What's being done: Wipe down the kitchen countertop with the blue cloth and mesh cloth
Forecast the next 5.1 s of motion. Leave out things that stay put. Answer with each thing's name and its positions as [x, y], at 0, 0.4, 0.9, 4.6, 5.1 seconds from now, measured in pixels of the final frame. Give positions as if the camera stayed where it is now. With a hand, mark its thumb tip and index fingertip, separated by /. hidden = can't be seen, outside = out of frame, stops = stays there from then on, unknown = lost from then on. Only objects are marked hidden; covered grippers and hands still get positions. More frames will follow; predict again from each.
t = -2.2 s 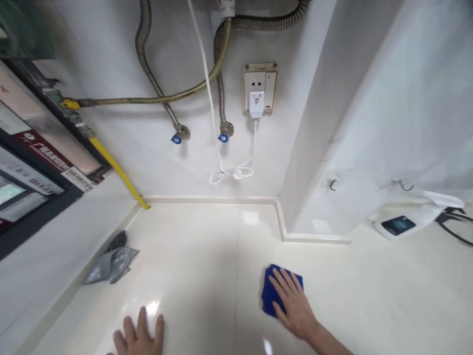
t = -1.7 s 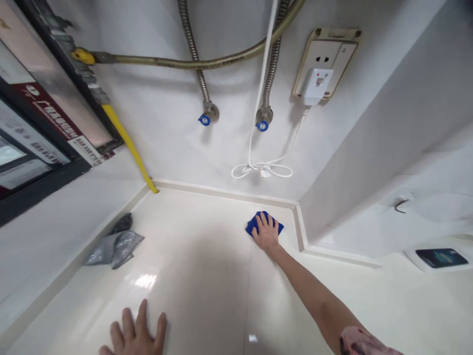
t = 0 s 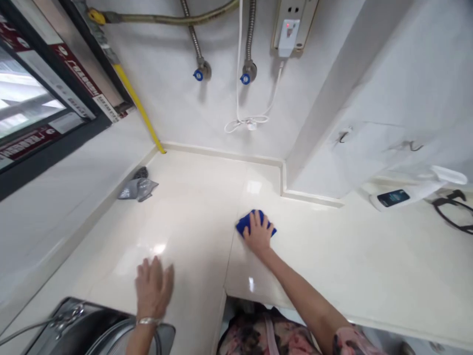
blue cloth: [255, 225] [239, 245] [242, 245] [269, 167] [265, 196]
left hand: [168, 274]/[157, 258] [234, 255]/[234, 237] [241, 242]/[240, 234] [276, 165]/[279, 160] [272, 201]/[282, 199]
right hand: [246, 231]/[251, 217] [244, 251]/[249, 233] [246, 254]/[251, 246] unknown

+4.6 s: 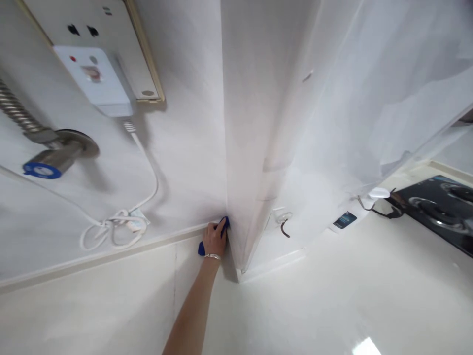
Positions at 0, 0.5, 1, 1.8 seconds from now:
blue cloth: [214, 238] [221, 300] outside outside
left hand: [222, 231]/[223, 221] [234, 305]/[247, 289] outside outside

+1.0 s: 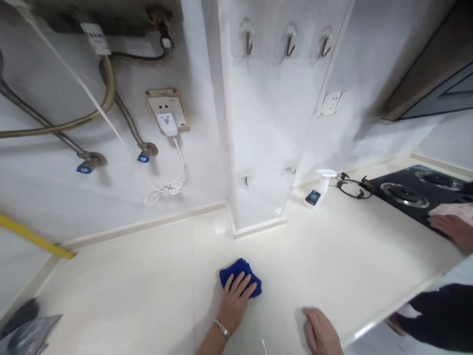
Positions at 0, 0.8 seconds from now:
blue cloth: [240, 277] [234, 314]
left hand: [240, 297]/[255, 285] [212, 339]/[227, 314]
right hand: [309, 327]/[302, 316] [251, 297]/[249, 281]

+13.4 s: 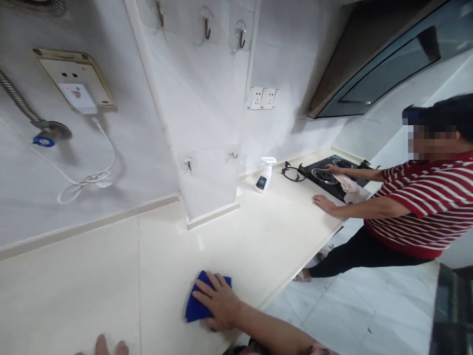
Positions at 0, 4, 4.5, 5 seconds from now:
blue cloth: [206, 296] [167, 245] [208, 280] [217, 289]
right hand: [201, 331]/[194, 294] [150, 258]/[159, 240] [200, 301]/[191, 278] [230, 272]/[227, 269]

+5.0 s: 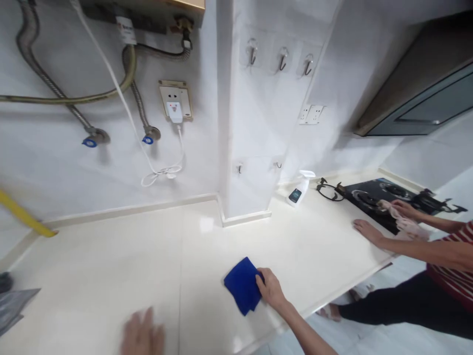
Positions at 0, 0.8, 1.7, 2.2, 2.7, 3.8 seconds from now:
blue cloth: [244, 285] [244, 284] [245, 278] [241, 274] [236, 275] [238, 272]
left hand: [172, 323]/[169, 303] [252, 302]/[250, 286] unknown
right hand: [258, 272]/[255, 269] [260, 277]/[256, 279] [257, 272]/[247, 278] [243, 288]/[240, 265] [262, 255]/[256, 241] [236, 258]/[234, 248]

